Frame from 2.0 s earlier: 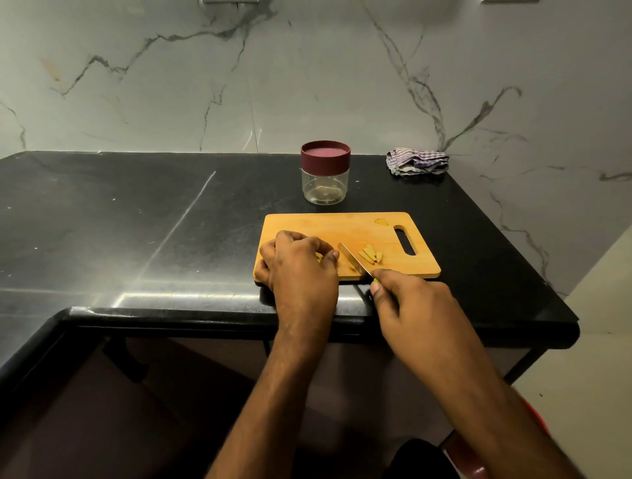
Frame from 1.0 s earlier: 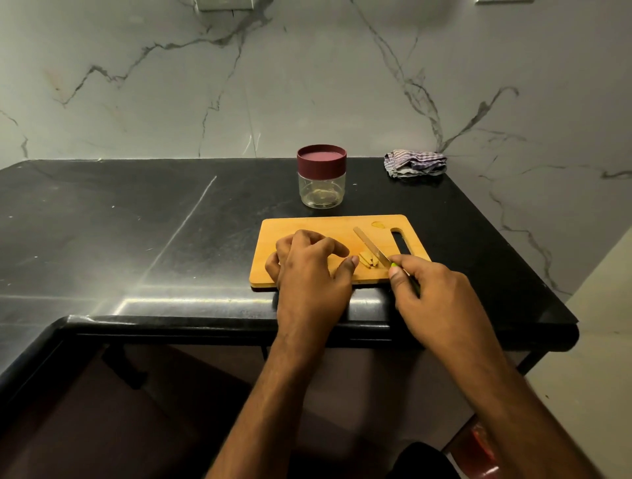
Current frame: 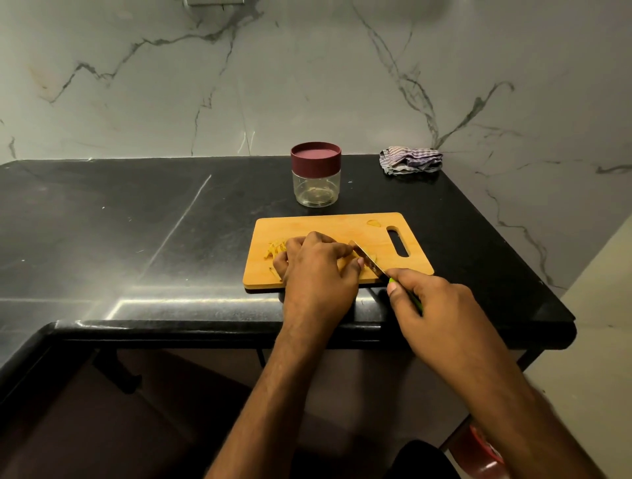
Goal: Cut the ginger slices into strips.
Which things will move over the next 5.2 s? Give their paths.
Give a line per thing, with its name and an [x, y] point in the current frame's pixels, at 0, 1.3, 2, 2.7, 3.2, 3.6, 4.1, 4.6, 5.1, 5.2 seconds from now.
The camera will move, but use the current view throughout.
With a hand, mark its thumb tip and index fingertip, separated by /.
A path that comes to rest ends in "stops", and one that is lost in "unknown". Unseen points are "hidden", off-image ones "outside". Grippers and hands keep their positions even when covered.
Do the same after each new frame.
small knife with green handle: [384, 278] [382, 283] [376, 276] [375, 278] [368, 271] [380, 277] [384, 285] [370, 272] [380, 288] [380, 291]
right hand: [392, 276]/[383, 258] [387, 285]/[379, 267] [383, 275]/[374, 264] [381, 283]/[375, 260] [373, 273]/[368, 255] [387, 279]/[380, 259] [393, 291]/[386, 270] [376, 275]/[370, 257] [382, 291]/[377, 268] [385, 295]/[379, 272]

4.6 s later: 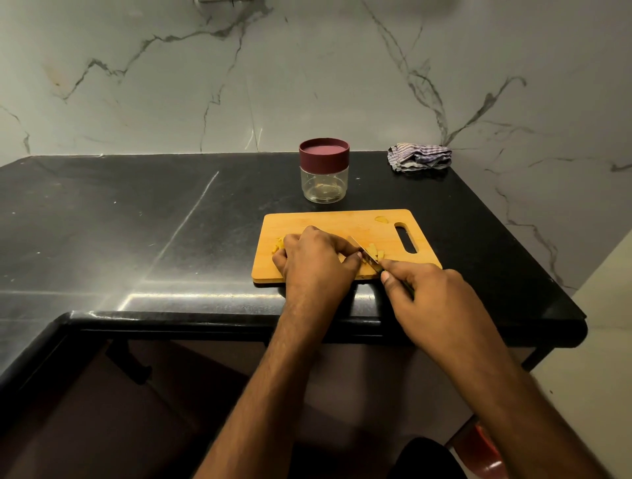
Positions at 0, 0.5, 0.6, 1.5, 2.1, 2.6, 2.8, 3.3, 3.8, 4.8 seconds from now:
small knife with green handle: [378, 268] [388, 283] [388, 286] [397, 289] [399, 285] [382, 270] [391, 283] [402, 283] [375, 284] [386, 273]
ginger slice: [363, 257] [363, 257] [362, 258] [352, 257] [361, 257] [361, 257] [361, 258] [358, 256] [347, 256] hidden
left hand: [360, 245]/[355, 245] [359, 245]/[352, 243] [359, 245]/[353, 244] [337, 246]/[341, 237] [353, 246]/[355, 240] [354, 250]/[356, 245] [355, 249]/[355, 245] [345, 245]/[348, 244] [325, 233]/[329, 224] [338, 243]/[330, 228]
right hand: [384, 270]/[379, 252] [391, 286]/[385, 264] [394, 290]/[387, 267] [399, 300]/[392, 269] [406, 286]/[398, 268] [387, 270]/[383, 256] [395, 286]/[390, 268] [407, 283]/[398, 265] [382, 283]/[375, 279] [394, 271]/[387, 255]

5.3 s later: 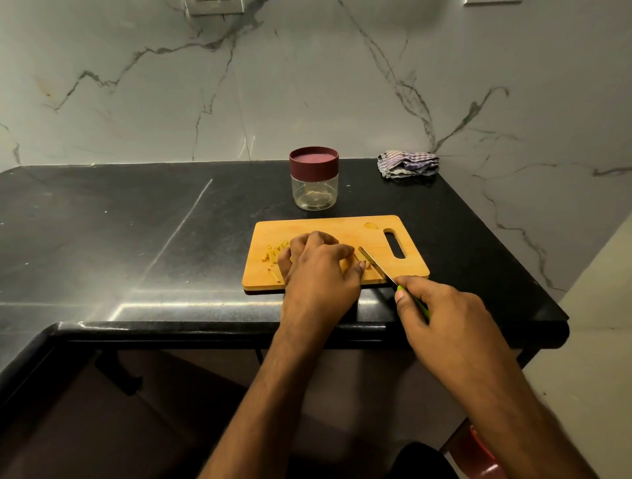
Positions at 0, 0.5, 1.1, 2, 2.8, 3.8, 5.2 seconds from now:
small knife with green handle: [393, 283] [393, 280] [372, 286] [376, 292] [371, 286] [372, 282] [374, 289]
ginger slice: [359, 258] [352, 260] [350, 266] stops
left hand: [362, 256]/[353, 239] [360, 259]/[349, 247] [348, 258]/[343, 253] [350, 258]/[346, 255] [349, 257]/[345, 251] [353, 256]/[342, 252] [352, 258]/[344, 257]
right hand: [401, 281]/[393, 264] [401, 278]/[396, 256] [377, 284]/[369, 267] [380, 293]/[371, 282] [378, 280]/[369, 269] [376, 280]/[370, 258] [378, 284]/[369, 267]

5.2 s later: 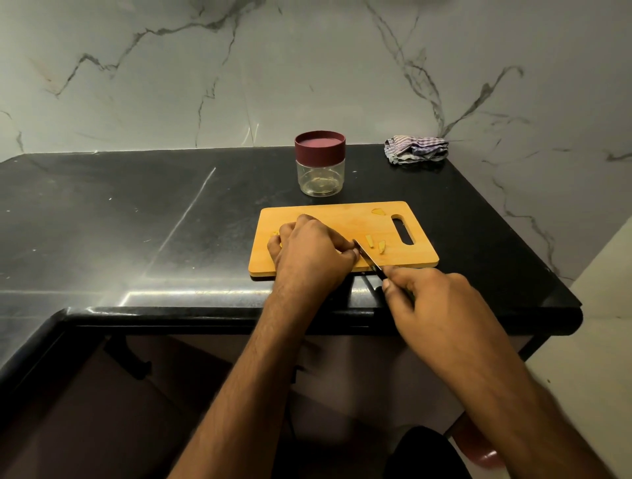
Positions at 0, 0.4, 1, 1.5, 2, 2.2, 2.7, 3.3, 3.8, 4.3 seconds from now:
small knife with green handle: [381, 275] [385, 277] [379, 275] [381, 271] [308, 265] [324, 263] [397, 253] [402, 251] [391, 267] [390, 273]
ginger slice: [360, 255] [358, 253] [352, 250] [353, 246] [285, 251] hidden hidden hidden hidden hidden
left hand: [358, 244]/[350, 243] [354, 244]/[346, 238] [341, 246]/[344, 232] [332, 238]/[333, 218] [266, 246]/[259, 223] [289, 248]/[272, 223] [368, 237]/[354, 206] [373, 236]/[366, 223] [365, 243]/[354, 229] [362, 241]/[357, 235]
right hand: [386, 269]/[377, 252] [392, 274]/[382, 258] [386, 272]/[378, 253] [387, 266]/[381, 257] [311, 262]/[307, 252] [325, 258]/[321, 242] [404, 252]/[398, 243] [408, 249]/[399, 238] [394, 272]/[390, 239] [393, 272]/[384, 242]

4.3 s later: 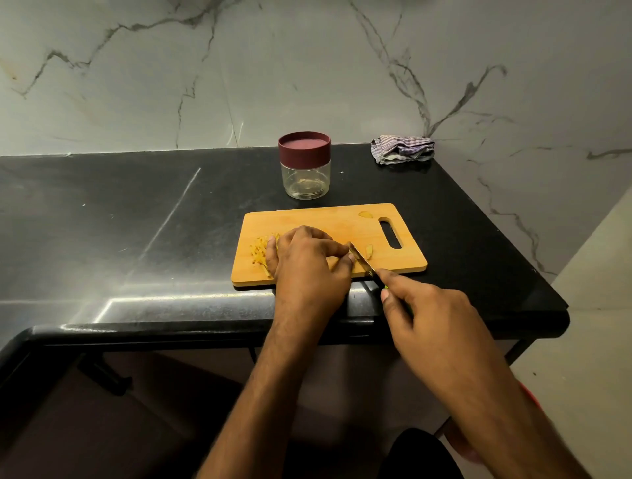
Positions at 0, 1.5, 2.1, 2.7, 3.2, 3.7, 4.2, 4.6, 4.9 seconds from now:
small knife with green handle: [378, 281] [373, 276] [378, 286] [377, 284] [381, 275] [368, 270] [377, 279] [382, 273] [357, 278]
ginger slice: [354, 258] [355, 258] [358, 265] [355, 262] [351, 257] [352, 257] [351, 255] [346, 252] [336, 252]
left hand: [349, 247]/[345, 240] [349, 244]/[345, 238] [349, 247]/[343, 243] [350, 247]/[342, 243] [348, 248]/[340, 239] [348, 250]/[343, 241] [345, 249]/[339, 243] [335, 248]/[334, 241] [310, 240]/[312, 228]
right hand: [381, 280]/[372, 248] [376, 277]/[367, 247] [380, 286]/[371, 253] [380, 281]/[372, 251] [386, 272]/[377, 239] [371, 268]/[363, 245] [382, 275]/[373, 251] [388, 275]/[382, 242] [360, 279]/[354, 253]

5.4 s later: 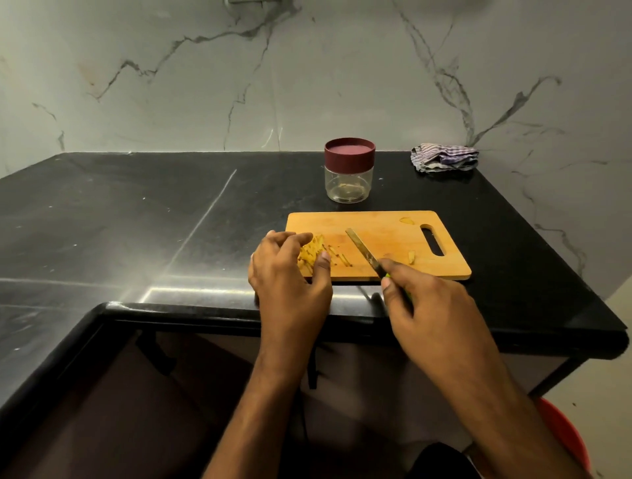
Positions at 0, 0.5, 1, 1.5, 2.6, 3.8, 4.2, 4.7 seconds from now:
small knife with green handle: [380, 271] [449, 268] [448, 270] [429, 277] [433, 284] [433, 289] [440, 294] [445, 282]
ginger slice: [412, 258] [412, 258] [411, 255] [400, 263] [401, 266] [402, 268] [397, 263] [400, 260]
left hand: [325, 250]/[312, 234] [421, 266]/[414, 243] [412, 251]/[411, 227] [406, 253]/[384, 220] [399, 253]/[392, 250] [400, 253]/[388, 247] [397, 256]/[385, 246] [379, 252]/[380, 249]
right hand: [382, 270]/[377, 241] [456, 273]/[450, 249] [457, 271]/[451, 247] [434, 279]/[429, 250] [438, 287]/[428, 258] [439, 295]/[425, 272] [443, 298]/[432, 264] [452, 285]/[442, 266]

